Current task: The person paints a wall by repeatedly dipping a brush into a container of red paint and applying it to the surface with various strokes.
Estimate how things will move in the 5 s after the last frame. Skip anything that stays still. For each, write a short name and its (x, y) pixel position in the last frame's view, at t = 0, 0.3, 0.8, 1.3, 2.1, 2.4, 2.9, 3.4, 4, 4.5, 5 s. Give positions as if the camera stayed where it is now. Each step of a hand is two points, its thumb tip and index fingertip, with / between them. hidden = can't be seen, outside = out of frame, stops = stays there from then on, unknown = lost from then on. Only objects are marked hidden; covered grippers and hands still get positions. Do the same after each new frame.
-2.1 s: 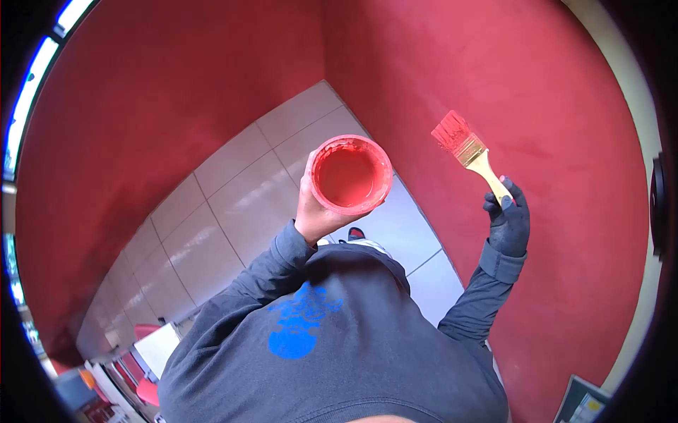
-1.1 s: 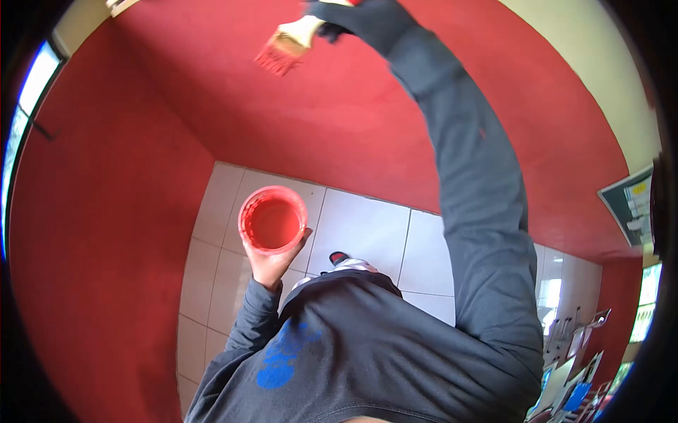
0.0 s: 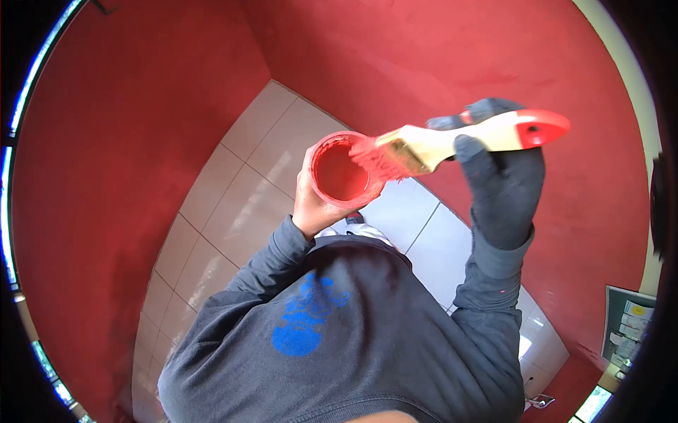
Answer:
round container of red paint: (343, 171) (350, 180) (351, 183) (354, 177) (369, 172) (366, 170) (396, 147) (387, 147) (387, 144) (384, 148) (382, 149)
paintbrush with red-tipped handle: (440, 145) (388, 150) (376, 154) (419, 150) (431, 172) (433, 168) (499, 132) (547, 116) (563, 115) (567, 119) (538, 116)
left hand: (372, 197)/(343, 142) (380, 204)/(351, 148) (381, 208)/(349, 146) (386, 201)/(356, 147) (389, 203)/(376, 151) (392, 198)/(373, 149) (416, 173)/(395, 128) (413, 173)/(389, 128) (412, 172)/(385, 125) (408, 177)/(384, 126) (411, 179)/(386, 131)
right hand: (454, 140)/(469, 110) (373, 158)/(391, 127) (366, 159)/(381, 134) (424, 140)/(440, 122) (439, 170)/(453, 162) (440, 167)/(452, 157) (510, 148)/(524, 143) (529, 127)/(541, 120) (548, 127)/(558, 120) (554, 127)/(561, 122) (529, 126)/(537, 116)

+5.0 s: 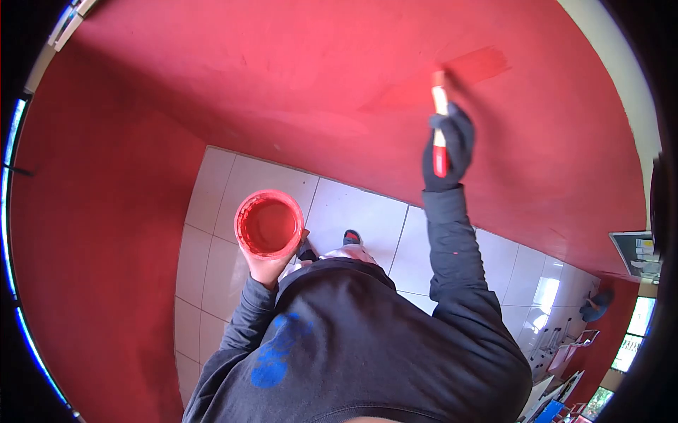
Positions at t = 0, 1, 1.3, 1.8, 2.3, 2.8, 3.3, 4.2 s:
paintbrush with red-tipped handle: (441, 110) (396, 147) (529, 128) (489, 130) (415, 151) (407, 158) (415, 153) (490, 146)
right hand: (435, 125)/(435, 115) (394, 158)/(393, 149) (518, 132)/(519, 129) (481, 140)/(485, 132) (413, 166)/(411, 157) (405, 174)/(402, 163) (414, 169)/(412, 160) (476, 157)/(482, 151)

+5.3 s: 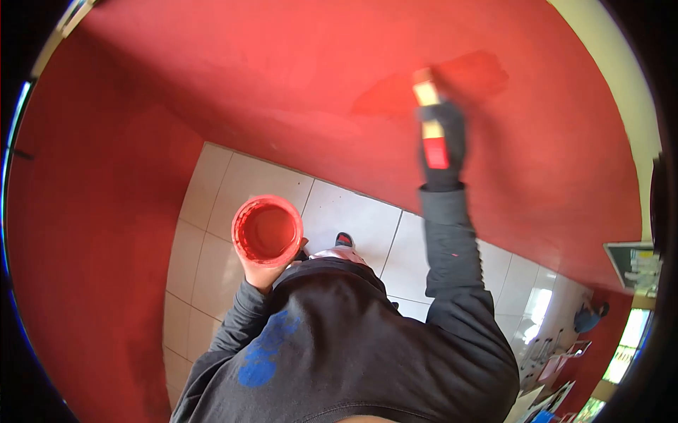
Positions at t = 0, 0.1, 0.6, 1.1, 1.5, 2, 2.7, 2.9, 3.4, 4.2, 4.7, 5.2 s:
round container of red paint: (267, 231) (267, 230) (269, 228) (264, 227) (262, 230) (258, 230) (297, 254) (312, 269) (317, 316) (344, 295) (375, 277) (370, 263)
paintbrush with red-tipped handle: (428, 105) (487, 91) (352, 134) (463, 113) (499, 145) (389, 181) (461, 250) (460, 276) (350, 352) (385, 316) (450, 284) (443, 272)
left hand: (301, 245)/(264, 212) (302, 243)/(264, 210) (303, 240)/(266, 206) (298, 240)/(262, 208) (295, 249)/(264, 210) (291, 250)/(262, 212) (324, 280)/(294, 235) (342, 292)/(312, 247) (349, 330)/(314, 296) (375, 308)/(340, 270) (402, 294)/(379, 255) (391, 280)/(377, 245)
right hand: (421, 126)/(419, 116) (478, 107)/(479, 95) (354, 147)/(350, 140) (452, 129)/(461, 120) (490, 157)/(493, 147) (379, 193)/(385, 183) (478, 257)/(483, 243) (484, 281)/(488, 265) (341, 355)/(358, 340) (375, 319)/(389, 302) (476, 277)/(472, 265) (464, 267)/(461, 260)

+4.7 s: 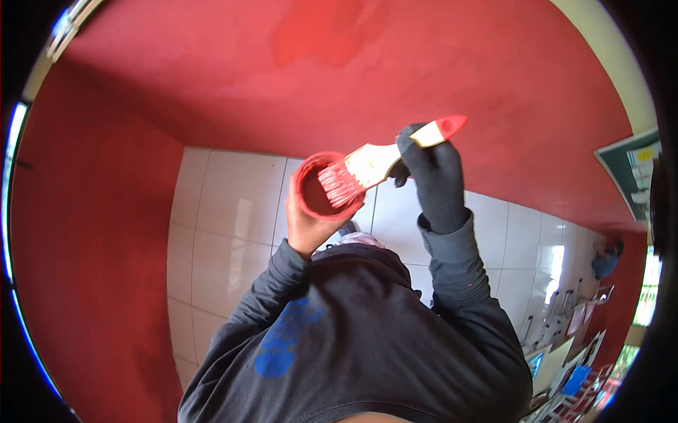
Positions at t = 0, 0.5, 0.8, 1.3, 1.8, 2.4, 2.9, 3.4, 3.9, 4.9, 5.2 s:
round container of red paint: (327, 188) (326, 185) (336, 173) (353, 160) (352, 162) (341, 170) (335, 173) (315, 185) (311, 186) (310, 187) (302, 193)
paintbrush with red-tipped handle: (383, 160) (385, 163) (399, 152) (418, 136) (427, 103) (417, 111) (471, 87) (440, 96) (409, 122) (407, 93) (409, 95)
left hand: (361, 204)/(325, 166) (354, 202)/(328, 165) (364, 191)/(334, 155) (378, 175)/(351, 142) (381, 176)/(348, 147) (374, 181)/(335, 155) (369, 183)/(328, 158) (350, 190)/(315, 172) (348, 190)/(313, 173) (344, 192)/(305, 171) (338, 196)/(299, 178)
right hand: (403, 141)/(401, 139) (402, 151)/(402, 151) (418, 140)/(416, 140) (440, 124)/(431, 125) (429, 109)/(433, 105) (413, 122)/(415, 115) (462, 96)/(464, 89) (438, 104)/(440, 98) (408, 131)/(410, 124) (410, 101)/(408, 93) (412, 103)/(410, 96)

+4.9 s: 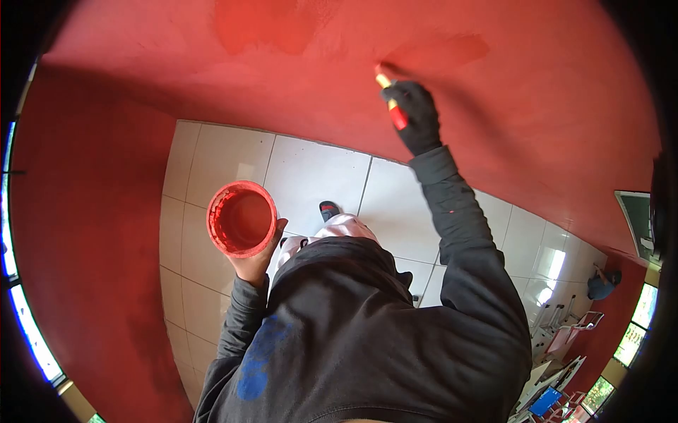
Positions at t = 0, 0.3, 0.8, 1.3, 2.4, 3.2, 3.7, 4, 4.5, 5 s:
round container of red paint: (243, 219) (239, 221) (235, 223) (242, 220) (233, 225) stops
paintbrush with red-tipped handle: (388, 90) (389, 94) (448, 88) (526, 85) (447, 97) (467, 71) (377, 82) (567, 84) (605, 114) (588, 102)
left hand: (284, 224)/(238, 200) (281, 224)/(237, 202) (275, 226)/(235, 206) (283, 225)/(241, 202) (271, 229)/(231, 207) (264, 231)/(222, 211) (265, 230)/(227, 210) (268, 229)/(228, 209) (268, 229)/(222, 209) (266, 231)/(217, 211)
right hand: (392, 100)/(388, 92) (394, 105)/(389, 96) (446, 104)/(443, 95) (513, 95)/(517, 89) (439, 111)/(445, 101) (465, 82)/(470, 79) (393, 91)/(391, 85) (555, 83)/(559, 81) (592, 103)/(597, 106) (581, 103)/(588, 101)

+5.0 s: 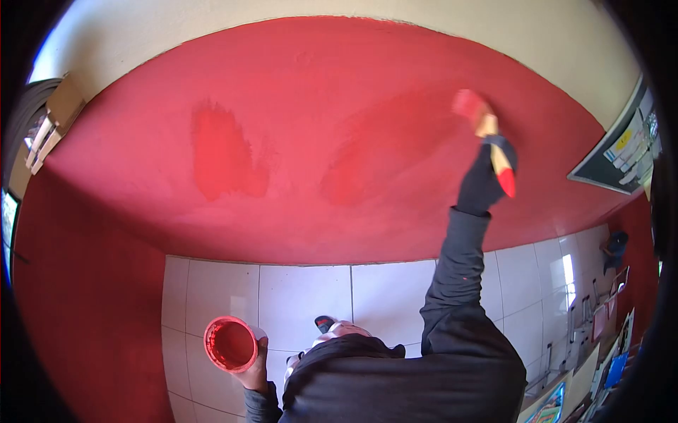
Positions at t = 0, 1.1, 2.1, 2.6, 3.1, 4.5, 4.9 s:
round container of red paint: (232, 344) (230, 347) (232, 344) (232, 343) (233, 343) (233, 337) (229, 323)
paintbrush with red-tipped handle: (489, 134) (400, 98) (317, 191) (322, 196) (334, 130) (265, 249) (252, 255)
right hand: (484, 140)/(489, 134) (382, 117)/(379, 110) (324, 195)/(315, 188) (325, 203)/(319, 199) (333, 145)/(328, 141) (271, 240)/(270, 237) (262, 244)/(259, 238)

